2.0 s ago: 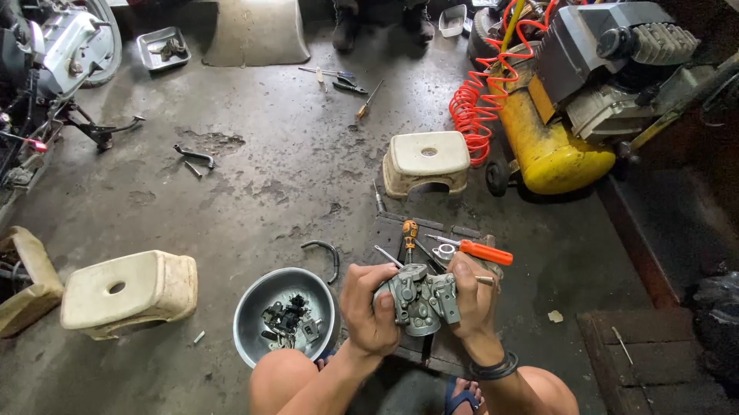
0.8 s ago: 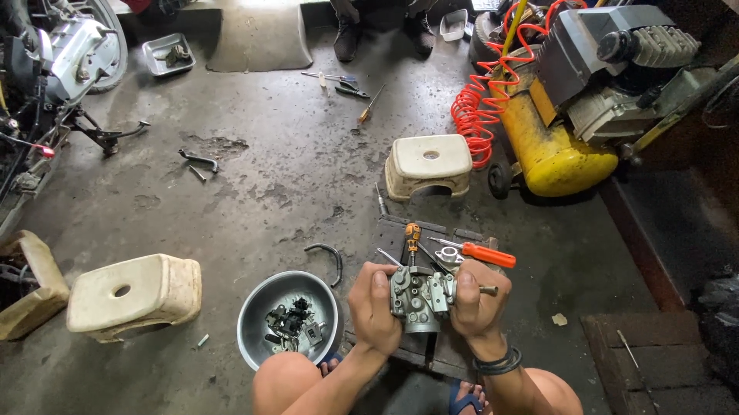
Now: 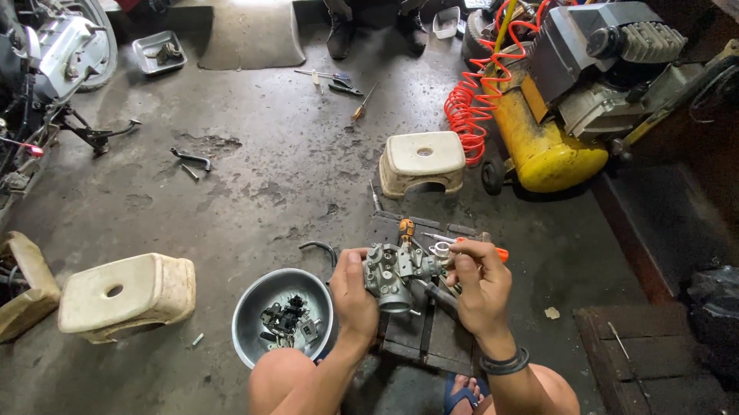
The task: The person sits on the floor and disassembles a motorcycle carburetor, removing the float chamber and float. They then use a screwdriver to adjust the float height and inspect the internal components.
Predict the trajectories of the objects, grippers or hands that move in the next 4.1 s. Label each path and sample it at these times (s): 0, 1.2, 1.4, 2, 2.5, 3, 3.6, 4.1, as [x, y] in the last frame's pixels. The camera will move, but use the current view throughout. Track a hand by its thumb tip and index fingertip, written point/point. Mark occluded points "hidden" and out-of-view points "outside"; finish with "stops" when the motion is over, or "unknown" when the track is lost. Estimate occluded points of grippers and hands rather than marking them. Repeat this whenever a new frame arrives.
grey metal carburetor: [397, 274] [405, 253] [401, 248] [412, 254] [411, 256] [412, 258] [416, 255] [423, 252]
left hand: [353, 255]/[374, 258] [414, 262]/[401, 249] [401, 254]/[397, 245] [431, 282]/[405, 245] [435, 281]/[402, 238] [436, 286]/[405, 242] [431, 286]/[399, 240] [442, 291]/[401, 236]
right hand: [462, 256]/[452, 250] [446, 236]/[444, 222] [430, 248]/[430, 229] [430, 261]/[427, 253] [428, 265]/[429, 256] [426, 266]/[432, 260] [472, 247]/[460, 243] [451, 245]/[444, 219]

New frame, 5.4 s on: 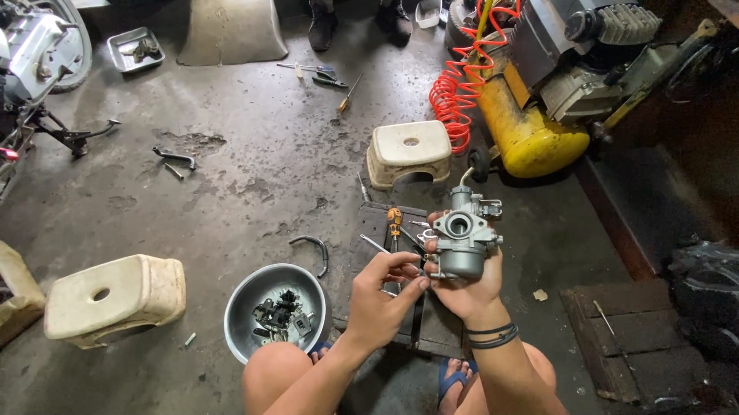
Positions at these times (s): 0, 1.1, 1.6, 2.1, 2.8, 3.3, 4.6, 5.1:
grey metal carburetor: [462, 237] [425, 242] [377, 251] [377, 253] [385, 277] [390, 240] [428, 241] [427, 257]
left hand: [425, 279]/[419, 258] [402, 279]/[400, 226] [350, 241]/[384, 238] [342, 252]/[362, 226] [329, 250]/[411, 249] [361, 237]/[370, 226] [412, 293]/[388, 230] [426, 296]/[398, 244]
right hand: [480, 224]/[445, 215] [460, 233]/[443, 215] [426, 252]/[408, 233] [411, 254]/[405, 237] [420, 261]/[416, 251] [408, 251]/[412, 216] [467, 227]/[442, 208] [459, 248]/[438, 228]

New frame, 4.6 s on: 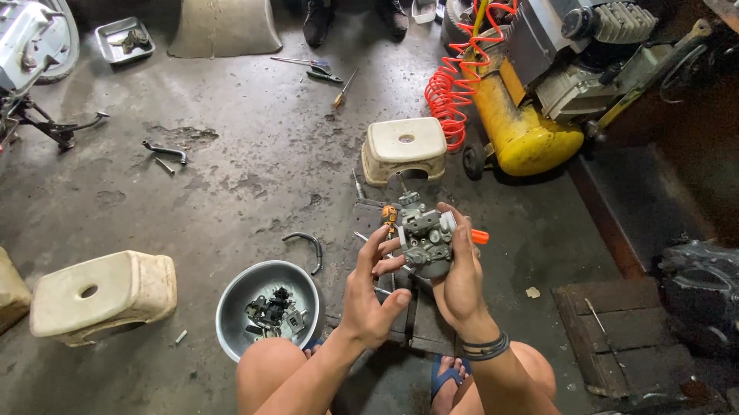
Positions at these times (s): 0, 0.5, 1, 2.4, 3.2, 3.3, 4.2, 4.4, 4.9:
grey metal carburetor: [423, 239] [422, 255] [420, 262] [441, 255] [445, 271] [445, 270] [411, 244] [404, 244] [400, 245]
left hand: [406, 292]/[383, 227] [420, 295]/[393, 242] [429, 313]/[390, 252] [370, 261]/[360, 243] [377, 262]/[368, 247] [382, 264]/[380, 258] [380, 250]/[382, 232] [390, 256]/[385, 230] [395, 259]/[387, 231]
right hand: [462, 225]/[437, 205] [454, 246]/[433, 226] [450, 266]/[440, 241] [487, 231]/[408, 222] [494, 241]/[403, 232] [494, 240]/[404, 231] [449, 233]/[396, 234] [431, 237]/[401, 232] [422, 243]/[405, 227]

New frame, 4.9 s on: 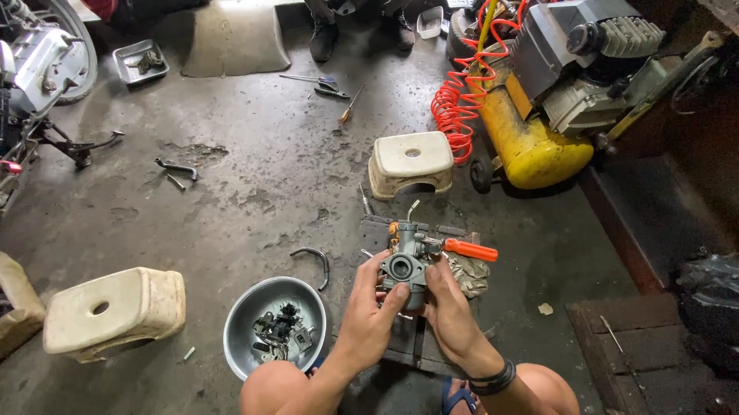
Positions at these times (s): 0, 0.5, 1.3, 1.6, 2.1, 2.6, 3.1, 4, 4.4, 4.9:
left hand: [402, 284]/[393, 252] [401, 284]/[391, 251] [402, 285]/[391, 250] [412, 292]/[391, 250] [418, 297]/[390, 251] [407, 287]/[384, 246] [404, 286]/[402, 275] [402, 288]/[397, 280] stops
right hand: [429, 265]/[412, 248] [426, 266]/[414, 245] [425, 266]/[416, 242] [433, 263]/[416, 242] [439, 261]/[419, 248] [440, 259]/[424, 243] [439, 260]/[450, 251] [425, 264]/[428, 231] stops

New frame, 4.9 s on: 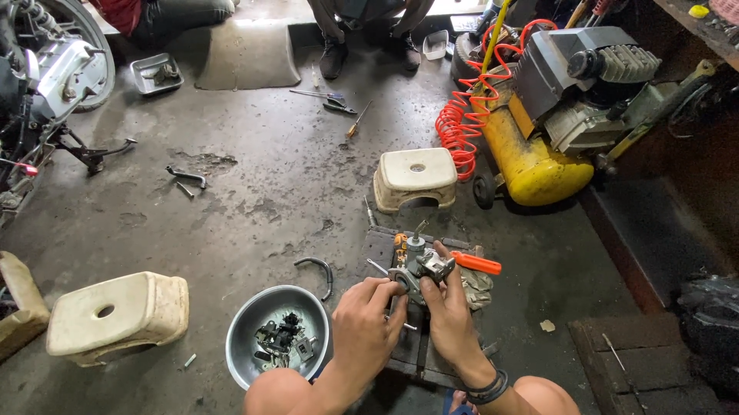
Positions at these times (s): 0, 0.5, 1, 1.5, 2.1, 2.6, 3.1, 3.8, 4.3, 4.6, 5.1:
right hand: [426, 277]/[433, 242] [425, 277]/[434, 244] [426, 277]/[434, 241] [422, 279]/[434, 242] [421, 278]/[424, 247] [432, 273]/[428, 244] [441, 271]/[430, 245] [425, 280]/[429, 249] [426, 281]/[427, 251] [435, 275]/[432, 245] [431, 276]/[433, 244]

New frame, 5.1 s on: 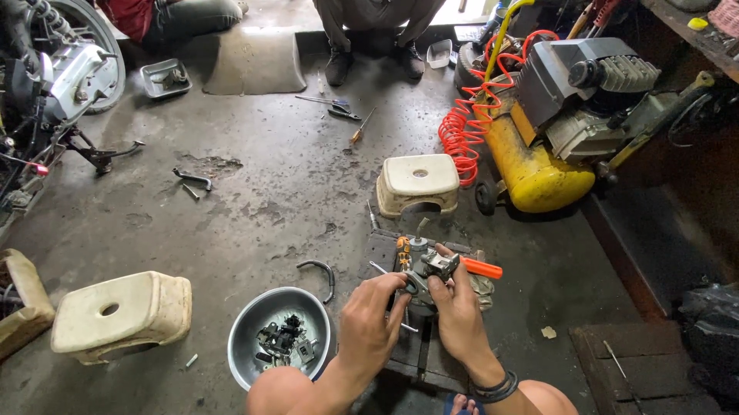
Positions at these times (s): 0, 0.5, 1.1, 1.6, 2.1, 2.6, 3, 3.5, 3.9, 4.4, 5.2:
grey metal carburetor: [424, 273] [420, 275] [427, 271] [426, 273] [383, 287] [332, 287] [339, 287] [360, 286] [366, 283] [364, 282] [375, 285]
left hand: [409, 294]/[403, 281] [406, 298]/[400, 285] [410, 293]/[395, 262] [424, 317]/[400, 259] [407, 325]/[348, 266] [329, 309]/[305, 272] [331, 300]/[333, 265] [351, 291]/[356, 268] [357, 286]/[367, 267] [355, 282]/[367, 267] [371, 286]/[372, 272]
right hand: [433, 277]/[435, 246] [425, 282]/[431, 250] [437, 278]/[443, 247] [454, 260]/[448, 230] [403, 301]/[405, 253] [416, 323]/[442, 252] [376, 324]/[391, 260] [385, 300]/[387, 294] [390, 297]/[397, 292] [388, 292]/[396, 281] [403, 286]/[404, 268]

